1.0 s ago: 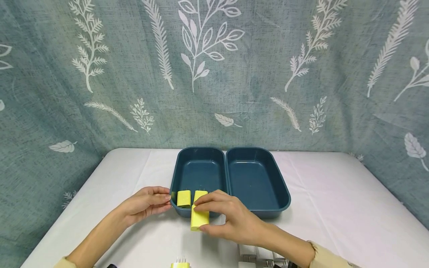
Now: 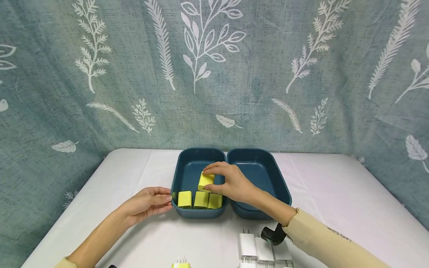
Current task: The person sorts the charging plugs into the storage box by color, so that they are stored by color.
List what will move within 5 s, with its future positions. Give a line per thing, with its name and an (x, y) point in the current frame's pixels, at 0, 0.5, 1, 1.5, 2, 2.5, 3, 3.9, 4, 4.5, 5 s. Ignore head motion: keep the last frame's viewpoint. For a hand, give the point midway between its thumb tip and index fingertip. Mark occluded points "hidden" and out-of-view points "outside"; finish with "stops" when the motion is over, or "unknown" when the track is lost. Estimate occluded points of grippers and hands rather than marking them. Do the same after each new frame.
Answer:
yellow charging plug: (206, 182) (202, 174) (193, 171) (187, 172) (186, 177) (189, 185) (191, 182) stops
right hand: (209, 180) (206, 172) (197, 168) (190, 169) (188, 175) (189, 175) (188, 176) (189, 199) (189, 203) (187, 222) (181, 259)

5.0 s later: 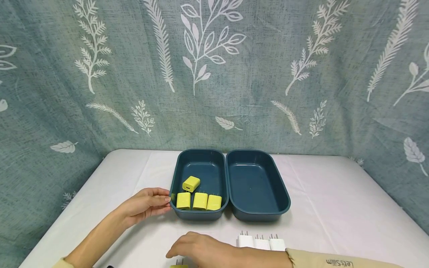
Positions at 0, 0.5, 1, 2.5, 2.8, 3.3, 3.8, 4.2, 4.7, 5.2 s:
yellow charging plug: (180, 266) hidden hidden (185, 211) (193, 192) (198, 181) (201, 180) (203, 180) (208, 186) (212, 187)
right hand: (179, 261) outside outside (190, 210) (196, 191) (202, 180) (204, 179) (206, 178) (206, 179) (210, 174)

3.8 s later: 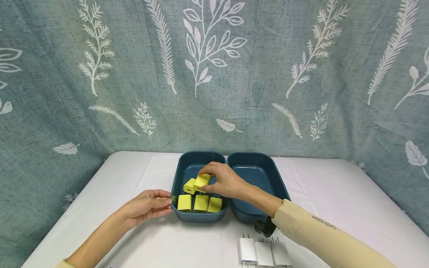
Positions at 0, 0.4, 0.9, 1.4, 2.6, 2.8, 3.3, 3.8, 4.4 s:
yellow charging plug: (202, 182) (204, 182) (209, 188) (213, 189) stops
right hand: (205, 181) (207, 180) (207, 181) (211, 176) (239, 194) (244, 203) (249, 226) (250, 245) (249, 249)

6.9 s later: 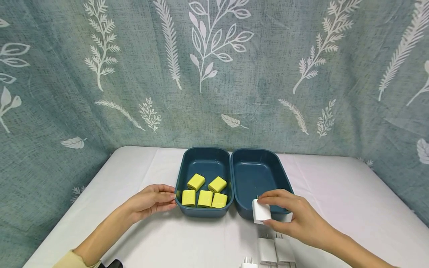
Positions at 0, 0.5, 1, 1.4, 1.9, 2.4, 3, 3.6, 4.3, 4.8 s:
white charging plug: (261, 211) (259, 195) (254, 191) (251, 192) (248, 196) (250, 202) stops
right hand: (265, 210) (262, 192) (256, 188) (254, 190) (250, 194) (251, 193) (258, 195) (264, 210) (273, 230) (268, 244)

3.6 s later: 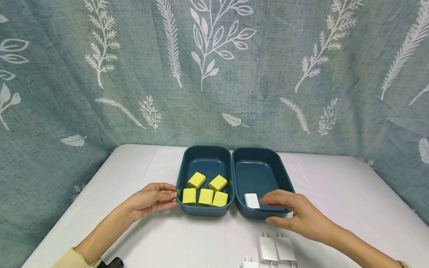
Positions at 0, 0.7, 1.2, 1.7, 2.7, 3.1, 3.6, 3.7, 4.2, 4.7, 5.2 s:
white charging plug: (267, 249) (267, 249) (267, 249) (267, 251) (266, 249) (268, 243) (272, 229) (274, 221) (277, 200) (271, 193) (268, 198)
right hand: (265, 208) (274, 229) (269, 243) (267, 246) (266, 245) (268, 239) (275, 227) (277, 220) (280, 198) (273, 191) (268, 196)

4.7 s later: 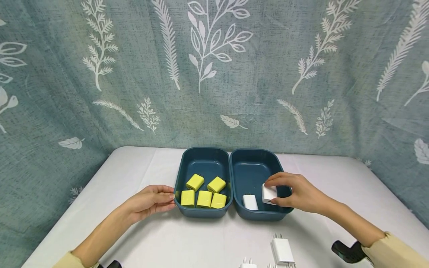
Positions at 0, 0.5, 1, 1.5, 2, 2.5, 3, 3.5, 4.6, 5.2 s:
white charging plug: (269, 194) (266, 199) (264, 202) stops
white charging plug: (282, 250) (282, 250) (282, 250) (282, 250) (282, 250) (282, 250) (282, 250) (282, 250) (283, 247) (289, 225)
right hand: (271, 192) (266, 197) (264, 197) (268, 194) (277, 201) (283, 215) (286, 233) (282, 246) (283, 245) (291, 225)

